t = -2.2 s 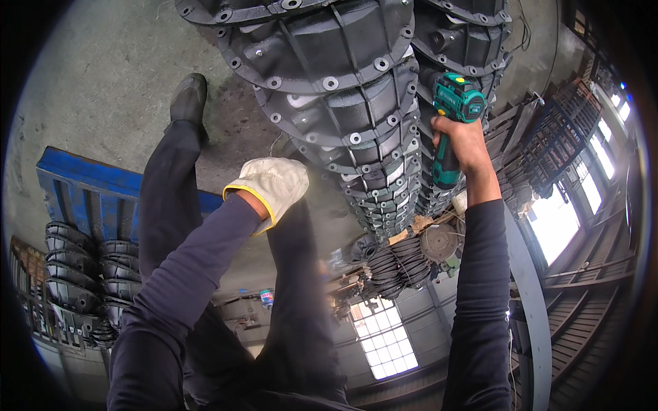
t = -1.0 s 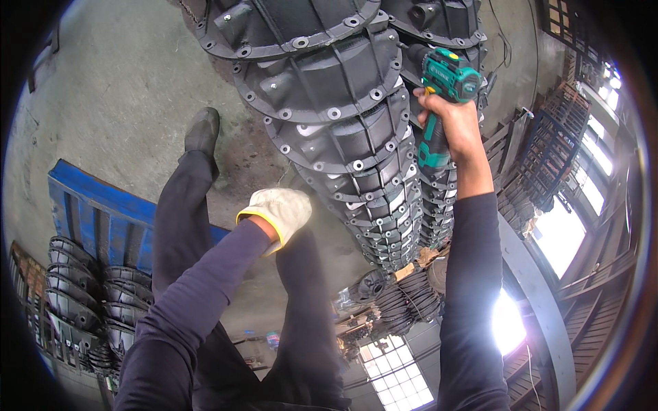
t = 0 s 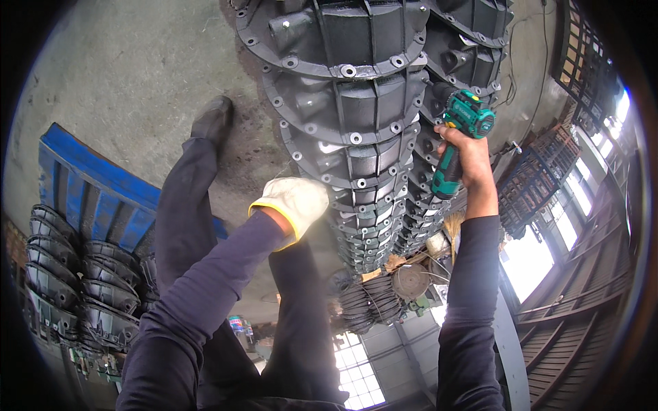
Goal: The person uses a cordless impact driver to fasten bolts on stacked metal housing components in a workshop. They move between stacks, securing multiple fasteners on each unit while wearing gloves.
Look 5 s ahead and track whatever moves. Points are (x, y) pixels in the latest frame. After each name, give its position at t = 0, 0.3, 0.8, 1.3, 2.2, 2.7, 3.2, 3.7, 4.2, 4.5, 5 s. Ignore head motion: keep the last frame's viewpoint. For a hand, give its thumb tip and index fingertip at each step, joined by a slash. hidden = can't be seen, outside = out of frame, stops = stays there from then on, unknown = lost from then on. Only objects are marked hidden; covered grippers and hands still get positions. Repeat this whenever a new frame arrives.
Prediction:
teal cordless impact driver: (463, 123) (473, 117) (470, 116) (463, 114) (367, 188) (338, 179) (340, 171) (328, 173) (327, 169) (330, 166) (339, 202)
left hand: (308, 203)/(308, 204) (319, 205)/(309, 205) (305, 206)/(308, 205) (308, 167)/(309, 161) (220, 152)/(219, 150) (223, 147)/(224, 147) (243, 147)/(239, 148) (244, 144)/(242, 146) (241, 142)/(236, 144) (233, 144)/(228, 145) (228, 130)/(227, 131)
right hand: (442, 130)/(441, 127) (453, 127)/(453, 123) (451, 130)/(452, 124) (444, 128)/(444, 123) (341, 202)/(342, 184) (306, 186)/(312, 172) (310, 178)/(314, 176) (307, 184)/(311, 189) (306, 180)/(309, 187) (309, 176)/(313, 181) (309, 219)/(313, 199)

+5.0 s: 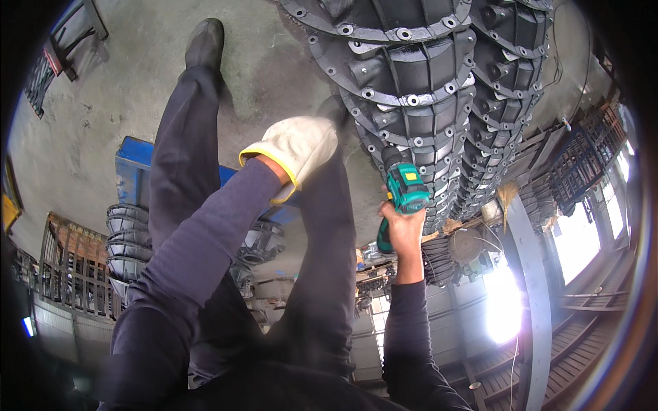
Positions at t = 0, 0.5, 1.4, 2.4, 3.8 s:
teal cordless impact driver: (405, 193) (396, 137) (399, 132) (393, 150) (505, 87)
left hand: (321, 142)/(319, 141) (320, 137)/(318, 137) (332, 132)/(329, 134) (321, 134)/(317, 136) (330, 130)/(329, 128)
right hand: (384, 205)/(386, 190) (368, 150)/(374, 136) (376, 144)/(383, 145) (373, 171)/(381, 165) (488, 95)/(489, 89)

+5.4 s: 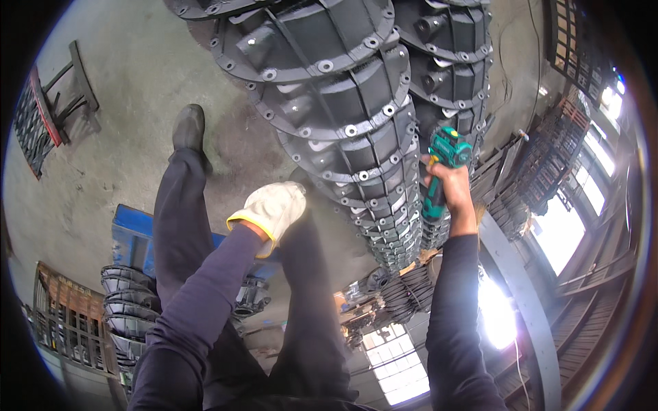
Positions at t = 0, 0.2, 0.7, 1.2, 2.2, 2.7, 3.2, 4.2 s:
teal cordless impact driver: (447, 156) (455, 143) (447, 100) (457, 78) (455, 75) (482, 102) (360, 150) (352, 129)
right hand: (432, 164)/(426, 156) (435, 151)/(431, 141) (425, 108)/(421, 100) (434, 93)/(436, 89) (438, 94)/(439, 85) (462, 124)/(452, 104) (340, 177)/(337, 159) (340, 155)/(342, 150)

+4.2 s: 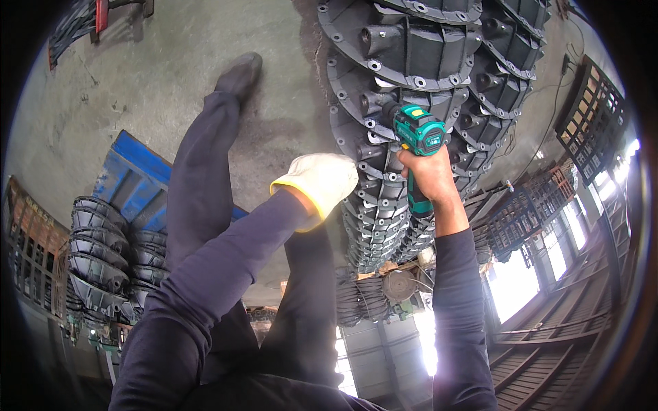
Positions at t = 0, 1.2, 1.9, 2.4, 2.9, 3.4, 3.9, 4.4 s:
teal cordless impact driver: (417, 138) (440, 146) (451, 66) (453, 62) (449, 69) (425, 69) (410, 84) (488, 107)
left hand: (340, 181)/(337, 181) (318, 181)/(322, 179) (318, 177)/(324, 173) (327, 164)/(326, 162) (328, 144)/(333, 135) (290, 73)/(291, 62) (263, 70)/(270, 62) (304, 23)/(317, 24)
right hand: (401, 154)/(402, 151) (415, 164)/(412, 145) (426, 86)/(427, 80) (438, 86)/(438, 77) (433, 91)/(432, 83) (415, 92)/(415, 92) (402, 109)/(398, 104) (469, 105)/(466, 97)

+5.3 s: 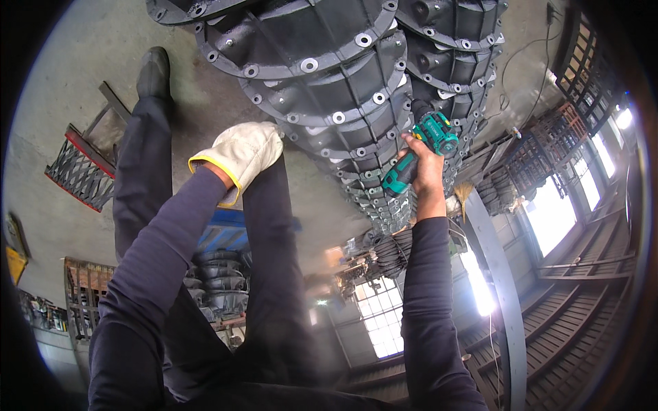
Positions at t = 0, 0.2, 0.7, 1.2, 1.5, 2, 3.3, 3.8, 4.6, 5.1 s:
teal cordless impact driver: (431, 139) (437, 136) (436, 135) (435, 135) (436, 133) (435, 134) (447, 91) (448, 85) (447, 84) (453, 88)
left hand: (272, 143)/(273, 139) (275, 140)/(277, 137) (276, 145)/(277, 142) (276, 149)/(276, 147) (278, 149)/(276, 148) (279, 138)/(275, 138) (277, 136)/(272, 137) (274, 135)/(273, 134) (274, 139)/(268, 139) (271, 127)/(265, 129)
right hand: (409, 138)/(410, 132) (414, 139)/(418, 133) (415, 142)/(418, 135) (415, 141)/(417, 134) (414, 139)/(415, 135) (419, 148)/(415, 136) (419, 97)/(421, 93) (426, 100)/(426, 95) (425, 97)/(425, 93) (435, 108)/(430, 94)

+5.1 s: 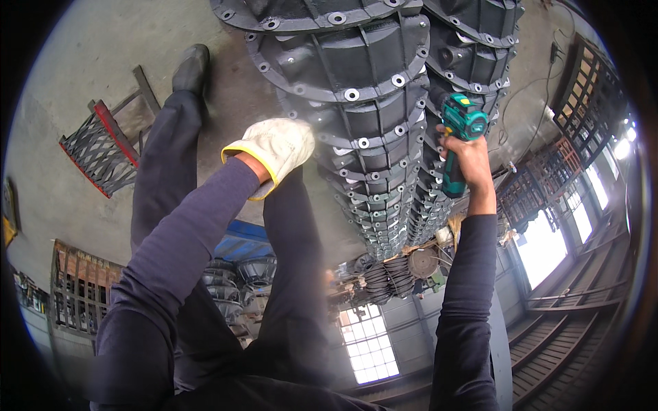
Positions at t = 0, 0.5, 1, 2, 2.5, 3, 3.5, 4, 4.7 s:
teal cordless impact driver: (463, 125) (384, 173) (359, 173) (346, 173) (346, 173) (352, 173) (348, 151) (341, 120) (344, 110)
left hand: (303, 142)/(296, 143) (280, 113)/(275, 114) (280, 110)/(274, 109) (284, 111)/(283, 110) (286, 110)/(283, 109) (276, 102)/(274, 101) (277, 85)/(275, 83) (292, 88)/(291, 88) (292, 97)/(298, 89)
right hand: (447, 141)/(442, 130) (363, 190)/(363, 172) (336, 189)/(338, 173) (328, 185)/(337, 184) (330, 185)/(336, 187) (334, 196)/(338, 192) (315, 175)/(323, 161) (309, 139)/(316, 140) (320, 137)/(333, 135)

